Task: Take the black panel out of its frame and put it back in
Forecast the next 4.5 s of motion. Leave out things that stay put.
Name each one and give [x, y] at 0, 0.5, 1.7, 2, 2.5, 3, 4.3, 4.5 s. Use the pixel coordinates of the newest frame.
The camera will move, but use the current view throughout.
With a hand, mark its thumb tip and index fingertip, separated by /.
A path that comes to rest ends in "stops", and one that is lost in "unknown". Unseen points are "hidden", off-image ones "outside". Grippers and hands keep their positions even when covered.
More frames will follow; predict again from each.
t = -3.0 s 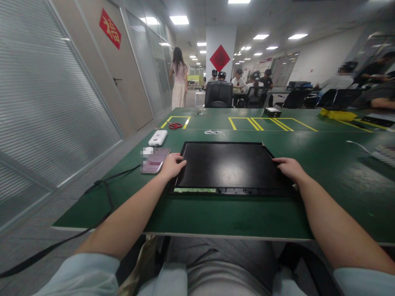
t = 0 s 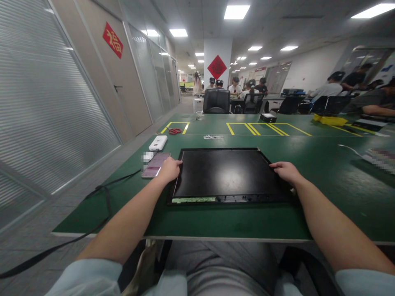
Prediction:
left hand: [177, 166]/[182, 162] [177, 166]/[181, 162] [177, 166]/[182, 160] [177, 166]/[183, 158] [181, 163]/[179, 155] [180, 162]/[178, 156] [181, 166]/[180, 160] [182, 165]/[180, 159]

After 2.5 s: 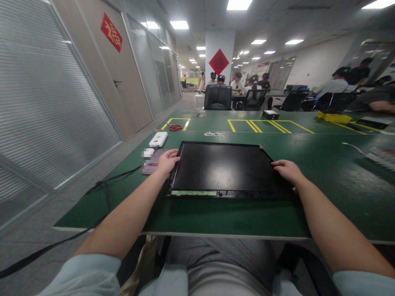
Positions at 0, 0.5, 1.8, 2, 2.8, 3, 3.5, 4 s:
left hand: [181, 159]/[179, 151] [180, 159]/[178, 153] [181, 162]/[180, 156] [182, 162]/[180, 156] [185, 164]/[185, 161] [187, 164]/[185, 161] [185, 165]/[185, 159] [182, 157]/[179, 149]

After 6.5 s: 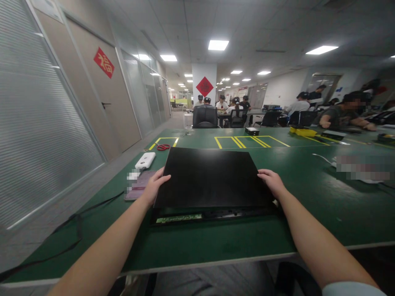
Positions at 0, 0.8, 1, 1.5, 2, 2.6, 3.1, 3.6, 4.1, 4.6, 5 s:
black flat panel: [212, 176] [236, 162] [257, 159] [278, 165] [274, 165] [271, 165] [255, 160] [226, 169] [217, 174] [211, 178] [211, 180]
left hand: [171, 176]/[172, 168] [172, 173]/[174, 172] [176, 176]/[176, 173] [178, 178]/[178, 175] [182, 182]/[181, 180] [184, 187]/[185, 186] [176, 176]/[179, 176] [172, 171]/[175, 172] [171, 181]/[170, 178] [168, 180]/[168, 176] [168, 181]/[169, 171]
right hand: [257, 175]/[257, 172] [273, 168]/[272, 167] [276, 167]/[280, 167] [288, 172]/[296, 172] [276, 173]/[282, 172] [272, 175]/[275, 172] [271, 170]/[274, 166] [268, 170]/[264, 167] [261, 175]/[254, 171] [261, 174]/[257, 169] [261, 174]/[258, 170]

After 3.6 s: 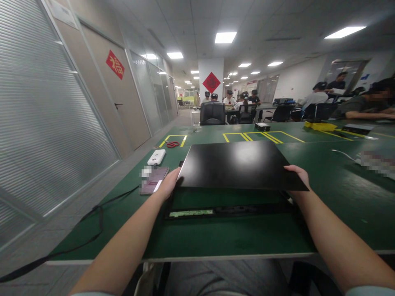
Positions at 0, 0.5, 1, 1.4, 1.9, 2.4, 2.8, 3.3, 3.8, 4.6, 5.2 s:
black flat panel: [236, 165] [226, 170] [221, 174] [221, 176] [219, 177] [221, 179] stops
left hand: [182, 167]/[184, 168] [181, 176]/[180, 174] [179, 175]/[178, 172] [178, 176]/[178, 167] [178, 175]/[177, 168] [182, 178]/[179, 170] [183, 177]/[179, 170] [183, 178]/[180, 171] [183, 179]/[180, 169] [184, 178]/[182, 171] [187, 179]/[184, 169]
right hand: [281, 166]/[277, 163] [273, 171]/[266, 167] [273, 171]/[269, 166] [273, 171]/[270, 166] [271, 173]/[268, 170] [271, 173]/[269, 170] stops

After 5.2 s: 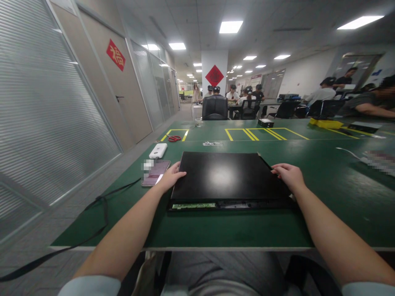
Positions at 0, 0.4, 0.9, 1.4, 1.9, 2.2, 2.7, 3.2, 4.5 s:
left hand: [188, 173]/[186, 163] [186, 169]/[181, 159] [187, 165]/[185, 160] [185, 164]/[185, 162] [185, 166]/[183, 161] [184, 166]/[183, 164] [186, 168]/[184, 164] [187, 168]/[185, 165] [189, 169]/[185, 165]

